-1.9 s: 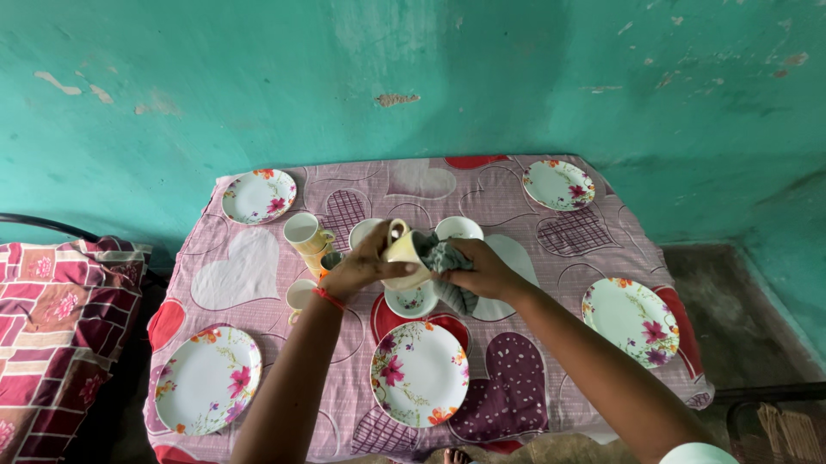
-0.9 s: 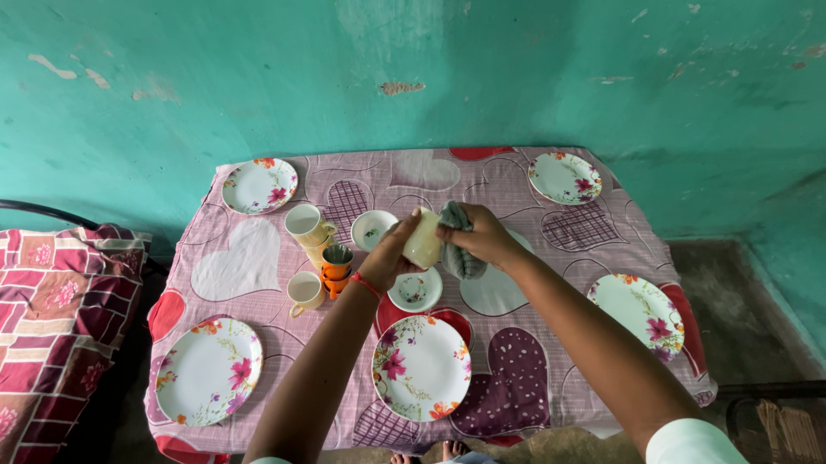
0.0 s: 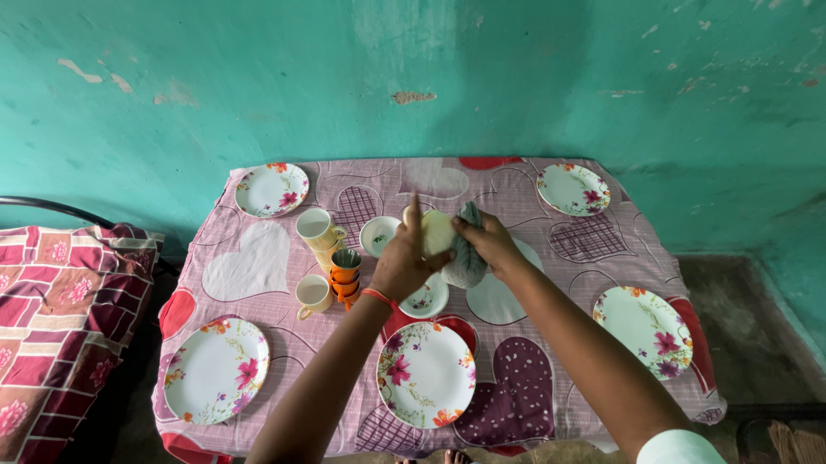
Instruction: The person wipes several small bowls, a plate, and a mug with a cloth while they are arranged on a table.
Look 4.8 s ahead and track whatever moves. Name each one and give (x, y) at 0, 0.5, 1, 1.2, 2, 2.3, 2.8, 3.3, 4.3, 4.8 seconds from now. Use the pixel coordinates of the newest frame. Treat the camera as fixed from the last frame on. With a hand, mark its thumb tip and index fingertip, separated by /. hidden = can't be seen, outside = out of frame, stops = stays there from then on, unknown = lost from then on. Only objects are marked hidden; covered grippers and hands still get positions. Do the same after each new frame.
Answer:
pale yellow mug: (435, 233) (437, 245) (437, 231) (440, 238) (433, 255) (425, 244) (434, 267) (435, 252) (429, 237) (428, 225)
grey-green cloth: (466, 251) (468, 264) (461, 260) (466, 259) (478, 266) (462, 258) (467, 279) (465, 274) (463, 261) (463, 255)
left hand: (449, 258)/(408, 193) (451, 280)/(449, 211) (442, 260)/(416, 207) (444, 270)/(426, 204) (433, 289)/(430, 232) (443, 281)/(407, 209) (439, 299)/(433, 239) (437, 285)/(433, 214) (423, 254)/(417, 237) (440, 257)/(417, 207)
right hand: (456, 221)/(453, 225) (449, 243)/(445, 238) (457, 230)/(449, 229) (460, 235)/(452, 231) (448, 242)/(450, 239) (436, 244)/(443, 243) (450, 302)/(448, 275) (443, 253)/(440, 248) (450, 233)/(451, 241) (449, 225)/(449, 223)

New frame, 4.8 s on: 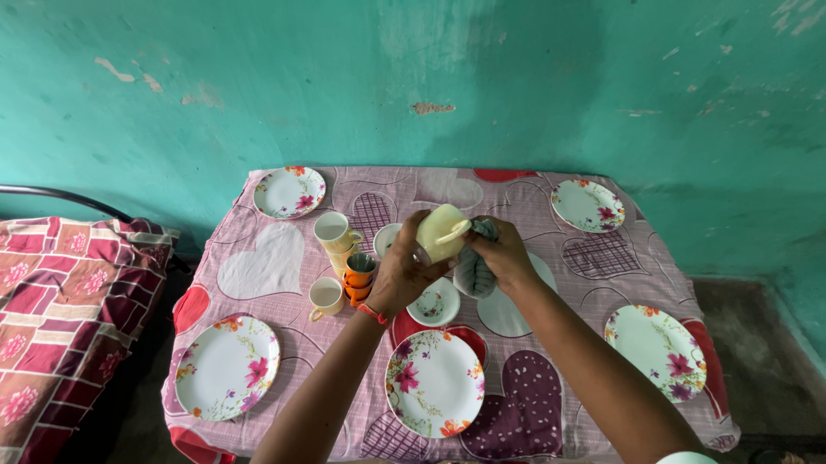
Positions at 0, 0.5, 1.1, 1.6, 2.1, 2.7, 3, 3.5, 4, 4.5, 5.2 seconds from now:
pale yellow mug: (443, 232) (441, 229) (429, 238) (428, 244) (427, 240) (427, 249) (415, 247) (376, 222) (325, 195) (300, 185) (292, 181)
grey-green cloth: (475, 263) (487, 234) (458, 255) (457, 271) (450, 257) (441, 252) (434, 247) (417, 215) (365, 198) (337, 192) (315, 193)
left hand: (454, 264)/(432, 214) (436, 236)/(433, 228) (411, 237)/(436, 238) (417, 239)/(426, 236) (398, 220)/(435, 243) (408, 238)/(412, 217) (394, 229)/(399, 207) (345, 222)/(345, 218) (299, 199)/(297, 198) (281, 188)/(282, 192) (278, 190)/(279, 189)
right hand: (463, 233)/(463, 231) (475, 212)/(479, 201) (450, 250)/(457, 232) (445, 255)/(453, 257) (442, 273)/(456, 241) (451, 271)/(442, 254) (447, 263)/(434, 252) (405, 227)/(388, 200) (352, 194)/(338, 184) (318, 188)/(314, 182) (309, 187)/(303, 181)

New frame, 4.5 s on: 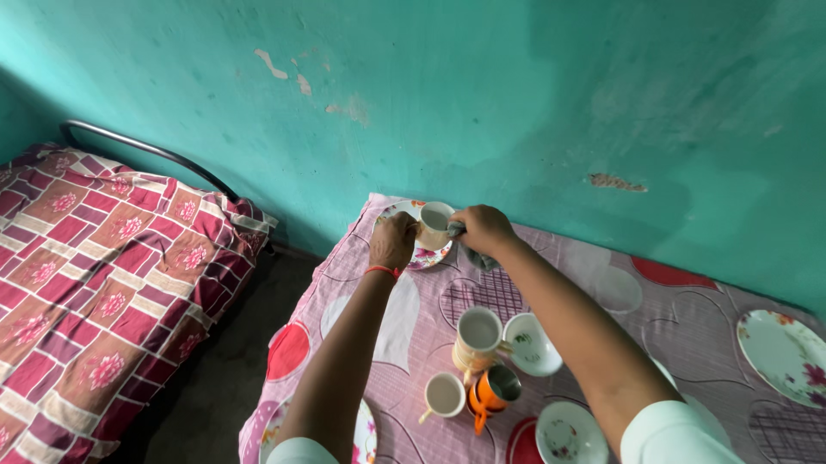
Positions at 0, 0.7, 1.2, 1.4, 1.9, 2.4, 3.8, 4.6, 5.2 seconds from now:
pale yellow mug: (435, 226) (420, 208) (421, 202) (423, 204) (411, 194) stops
grey-green cloth: (472, 247) (440, 228) (440, 221) (451, 230) (503, 237) (519, 267) (651, 443) (650, 443) (645, 434)
pale yellow mug: (479, 335) (479, 335) (479, 335) (479, 335) (479, 335) (440, 265) outside outside outside
left hand: (414, 224)/(413, 227) (401, 209)/(403, 209) (403, 203)/(403, 202) (406, 207)/(400, 199) (412, 217)/(407, 204) (444, 289)/(427, 241) (618, 460)/(626, 387) outside/(637, 413) outside/(611, 405)
right hand: (453, 236)/(450, 226) (436, 220)/(432, 210) (436, 215)/(432, 201) (440, 218)/(436, 198) (487, 222)/(493, 209) (503, 252)/(509, 238) outside/(662, 425) (649, 456)/(664, 424) (643, 444)/(654, 413)

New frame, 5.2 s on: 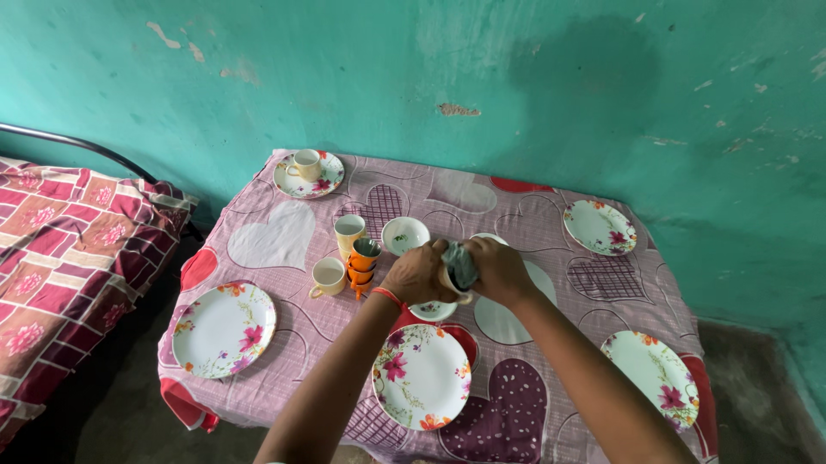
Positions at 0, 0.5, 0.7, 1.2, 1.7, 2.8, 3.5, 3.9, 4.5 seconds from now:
grey-green cloth: (460, 264) (458, 271) (466, 263) (464, 271) (456, 287) (468, 280) (469, 272) (476, 276) (486, 263)
pale yellow mug: (453, 280) (457, 281) (456, 270) (436, 259) (445, 258) (448, 264) (479, 283) (494, 281) (500, 277)
left hand: (461, 304)/(441, 257) (464, 303)/(450, 257) (465, 300)/(449, 251) (430, 252)/(417, 250) (423, 244)/(436, 245) (426, 250)/(418, 246) (466, 298)/(455, 248) (469, 305)/(466, 252) (481, 297)/(473, 246)
right hand: (460, 272)/(462, 248) (467, 282)/(466, 256) (460, 276)/(470, 260) (456, 295)/(483, 244) (457, 303)/(470, 272) (462, 300)/(480, 273) (476, 291)/(479, 264) (469, 294)/(482, 276) (475, 277)/(485, 266)

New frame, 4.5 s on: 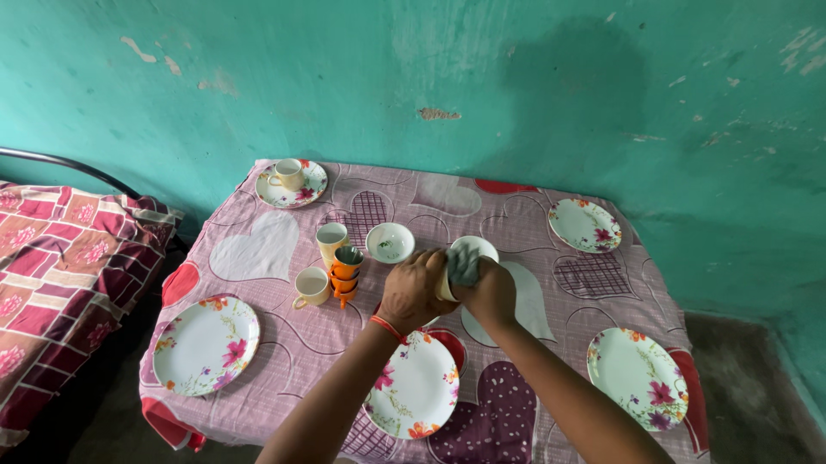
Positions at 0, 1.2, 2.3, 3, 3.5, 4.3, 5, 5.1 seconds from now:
grey-green cloth: (463, 267) (479, 278) (485, 272) (486, 276) (480, 290) (484, 293) stops
pale yellow mug: (447, 284) (453, 293) (465, 286) (459, 280) (456, 293) stops
left hand: (457, 302)/(447, 251) (460, 315)/(457, 262) (468, 308)/(464, 254) (456, 305)/(457, 253) (456, 323)/(454, 268) (456, 322)/(461, 262) (451, 322)/(454, 266) (452, 320)/(454, 265)
right hand: (452, 281)/(463, 270) (463, 289)/(473, 275) (473, 290)/(475, 281) (478, 283)/(487, 258) (468, 318)/(476, 283) (474, 311)/(485, 277) stops

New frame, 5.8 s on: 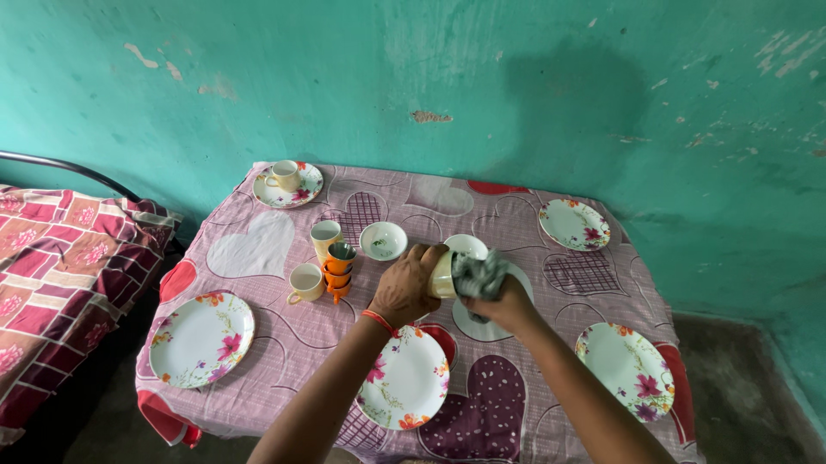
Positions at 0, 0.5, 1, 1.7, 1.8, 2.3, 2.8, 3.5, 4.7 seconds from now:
grey-green cloth: (479, 277) (474, 275) (462, 282) (474, 282) (466, 293) (480, 280) (507, 261) (501, 262) (495, 270)
pale yellow mug: (444, 276) (442, 274) (430, 282) (440, 284) (431, 281) (442, 277) (453, 257) (445, 263) (448, 273)
left hand: (437, 294)/(446, 246) (430, 288)/(439, 243) (429, 311)/(432, 260) (440, 314)/(439, 259) (439, 316)/(435, 257) (444, 309)/(438, 254) (455, 274)/(422, 234) (461, 289)/(430, 224) (454, 306)/(437, 246)
right hand: (462, 300)/(471, 282) (462, 291)/(462, 276) (446, 311)/(448, 280) (444, 296)/(457, 275) (439, 314)/(452, 279) (449, 298)/(460, 281) (476, 268)/(486, 250) (471, 274)/(482, 255) (467, 279)/(476, 261)

